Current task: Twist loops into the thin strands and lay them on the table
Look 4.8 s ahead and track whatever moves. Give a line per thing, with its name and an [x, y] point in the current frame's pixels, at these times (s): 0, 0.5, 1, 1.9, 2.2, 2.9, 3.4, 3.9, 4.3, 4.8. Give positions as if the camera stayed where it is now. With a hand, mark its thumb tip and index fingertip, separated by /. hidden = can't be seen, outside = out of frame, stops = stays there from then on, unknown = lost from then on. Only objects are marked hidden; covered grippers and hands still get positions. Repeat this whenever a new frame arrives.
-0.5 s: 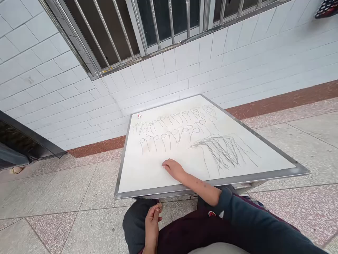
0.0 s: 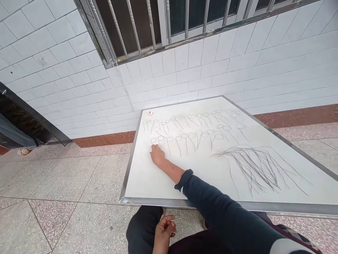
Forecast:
thin wire strand: [153, 143] [151, 174] [167, 232] outside outside outside outside outside outside outside
left hand: [176, 221]/[176, 219] [159, 215]/[161, 211] [154, 214]/[148, 195] [187, 239]/[176, 214] [194, 251]/[185, 223] outside/[197, 239] outside/[187, 231] outside/[197, 230] outside/[200, 236] outside/[178, 224]
right hand: [152, 155]/[151, 150] [159, 181]/[157, 185] [175, 235]/[175, 241] [194, 232]/[190, 228] [197, 226]/[191, 227] [208, 247]/[202, 246] [226, 222]/[221, 222] [213, 239]/[208, 239] [212, 240]/[209, 241] [216, 230]/[212, 229]

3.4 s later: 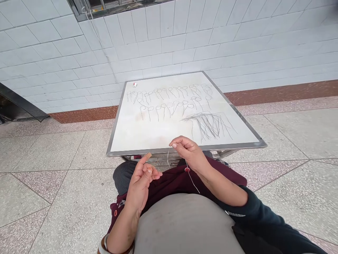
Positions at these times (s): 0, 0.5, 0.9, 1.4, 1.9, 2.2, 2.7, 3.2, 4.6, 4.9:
thin wire strand: [180, 154] [172, 158] [171, 158] [175, 156] [172, 163] [172, 162] [171, 163] [178, 155] [171, 165] [172, 166]
left hand: [152, 167]/[152, 155] [159, 168]/[157, 153] [159, 170]/[158, 155] [150, 166]/[146, 153] [162, 164]/[157, 149] [160, 167]/[156, 151] [159, 173]/[157, 155] [152, 173]/[149, 157] [154, 163]/[146, 147] [157, 161]/[148, 145]
right hand: [173, 144]/[171, 147] [164, 153]/[163, 157] [164, 154]/[163, 157] [167, 150]/[166, 152] [163, 161]/[161, 164] [162, 162]/[160, 165] [162, 161]/[160, 165] [169, 148]/[168, 152] [162, 159]/[159, 157] [163, 159]/[158, 160]

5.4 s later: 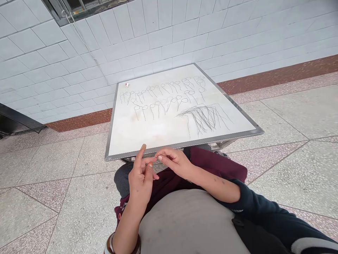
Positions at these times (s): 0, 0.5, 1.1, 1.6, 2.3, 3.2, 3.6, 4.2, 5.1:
thin wire strand: [164, 162] [169, 165] [170, 162] [171, 161] [171, 160] [171, 160] [172, 157] [177, 149] [158, 160]
left hand: [151, 162]/[143, 146] [156, 154]/[151, 143] [157, 156]/[153, 142] [158, 155]/[156, 139] [157, 156]/[154, 138] [159, 158]/[159, 142] [158, 159]/[157, 143] [141, 160]/[134, 148] [152, 161]/[146, 147]
right hand: [159, 157]/[156, 159] [160, 154]/[159, 156] [162, 153]/[161, 156] [164, 150]/[163, 153] [164, 150]/[163, 152] [164, 152]/[163, 156] [167, 150]/[166, 153] [174, 143]/[173, 145] [161, 158]/[158, 162]

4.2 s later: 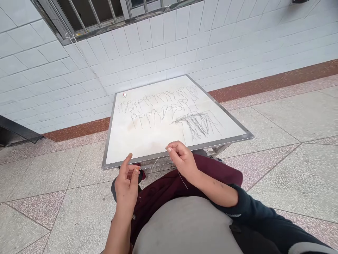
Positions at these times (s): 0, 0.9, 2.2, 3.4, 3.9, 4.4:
thin wire strand: [172, 155] [154, 167] [154, 172] [149, 172] [144, 173] [152, 172]
left hand: [138, 167]/[131, 155] [148, 168]/[142, 154] [150, 167]/[145, 155] [141, 166]/[135, 156] [127, 163]/[121, 154] [133, 162]/[126, 153]
right hand: [169, 149]/[168, 151] [156, 164]/[154, 168] [154, 171]/[151, 177] [154, 176]/[153, 180] [159, 178]/[160, 186] [162, 178]/[162, 182]

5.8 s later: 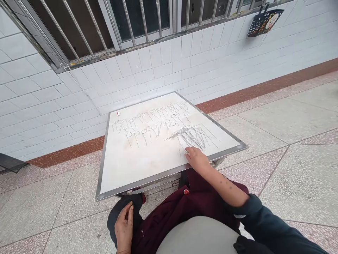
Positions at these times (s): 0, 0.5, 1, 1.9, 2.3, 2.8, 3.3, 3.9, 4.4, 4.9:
thin wire strand: [129, 138] [129, 138] [128, 142] [113, 194] [114, 209] [137, 226] [146, 218] [143, 220] [151, 215] [155, 203]
left hand: [132, 208]/[133, 204] [135, 210]/[135, 205] [136, 210]/[138, 208] [114, 197]/[111, 188] [118, 206]/[110, 194] [139, 211]/[128, 194] [141, 209]/[133, 194] [140, 209]/[130, 194] [144, 210]/[136, 191] [146, 214]/[141, 192]
right hand: [186, 155]/[185, 152] [165, 159]/[163, 156] [130, 151]/[132, 148] [144, 199]/[143, 204] [143, 213]/[143, 215] [138, 204]/[137, 201] [143, 195]/[143, 196] [143, 194]/[141, 192] [144, 194]/[141, 194] [152, 193]/[149, 196]

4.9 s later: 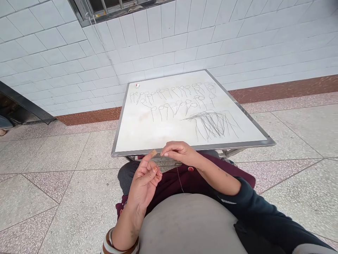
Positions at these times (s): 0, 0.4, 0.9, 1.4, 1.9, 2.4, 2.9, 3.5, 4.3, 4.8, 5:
thin wire strand: [170, 159] [178, 147] [173, 157] [175, 157] [175, 156] [175, 160] [174, 158] [168, 155] [164, 154] stops
left hand: [158, 168]/[154, 152] [144, 165]/[140, 150] [158, 161]/[159, 148] [163, 170]/[163, 154] [153, 160]/[150, 146] [164, 158]/[162, 143] [159, 154]/[155, 141] [161, 153]/[155, 137] [160, 152]/[154, 134] [160, 152]/[158, 138] [159, 151]/[158, 138]
right hand: [164, 154]/[161, 157] [172, 142]/[169, 144] [167, 152]/[162, 154] [171, 158]/[166, 162] [169, 153]/[165, 154] [168, 156]/[165, 159] [168, 156]/[165, 153] [165, 153]/[162, 154] [166, 152]/[163, 155] [164, 154]/[164, 158] [164, 154]/[163, 158]

